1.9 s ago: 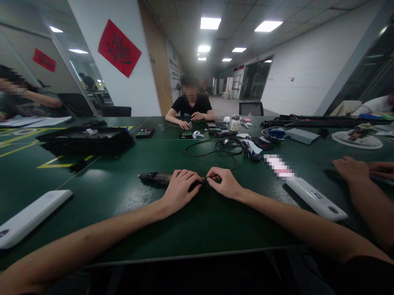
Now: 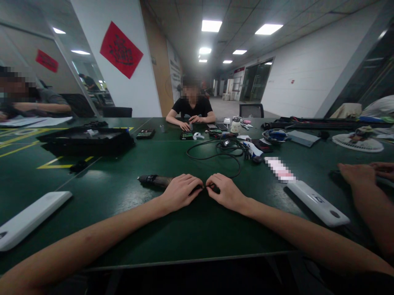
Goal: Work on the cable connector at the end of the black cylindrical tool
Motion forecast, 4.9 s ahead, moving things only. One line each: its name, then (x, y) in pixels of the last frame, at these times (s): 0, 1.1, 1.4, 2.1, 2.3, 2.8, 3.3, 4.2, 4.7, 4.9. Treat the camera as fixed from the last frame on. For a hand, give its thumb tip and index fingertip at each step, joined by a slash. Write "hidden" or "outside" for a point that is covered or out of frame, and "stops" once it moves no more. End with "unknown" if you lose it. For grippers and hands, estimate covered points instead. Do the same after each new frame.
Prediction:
black cylindrical electric screwdriver: (168, 182) (172, 177) (173, 176) (167, 180) stops

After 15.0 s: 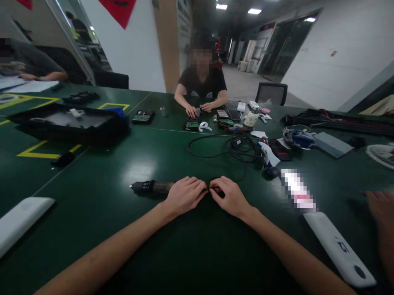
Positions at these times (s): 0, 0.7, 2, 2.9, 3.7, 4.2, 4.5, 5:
black cable with metal connector: (220, 155) (217, 162) stops

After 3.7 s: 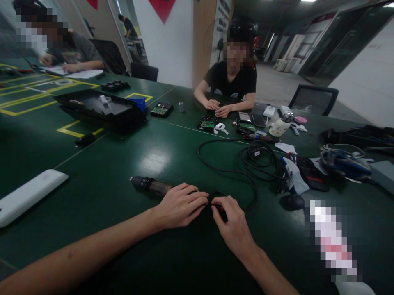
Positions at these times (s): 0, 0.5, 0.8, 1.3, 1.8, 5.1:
black cylindrical electric screwdriver: (166, 190) (167, 190) (167, 190) (167, 190) (145, 179) (101, 169)
black cable with metal connector: (228, 171) (228, 171) (228, 171) (227, 171) (220, 175) (196, 167)
left hand: (205, 208)/(208, 201) (205, 207)/(206, 200) (205, 206)/(207, 201) (207, 207)/(206, 201) (175, 199)/(185, 194) unknown
right hand: (215, 207)/(211, 204) (215, 207)/(211, 204) (215, 207)/(211, 204) (215, 207)/(211, 205) (210, 229)/(201, 216) unknown

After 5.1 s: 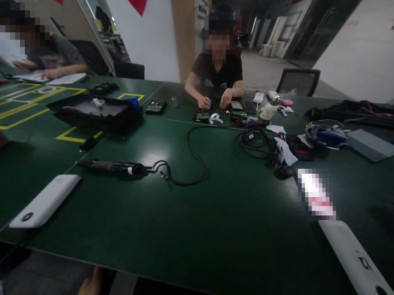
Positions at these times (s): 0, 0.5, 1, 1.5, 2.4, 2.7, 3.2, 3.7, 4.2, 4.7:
black cylindrical electric screwdriver: (113, 167) (113, 167) (113, 167) (129, 171) (178, 175) (179, 173) (180, 170) stops
black cable with metal connector: (199, 156) (199, 156) (199, 156) (206, 153) (233, 167) stops

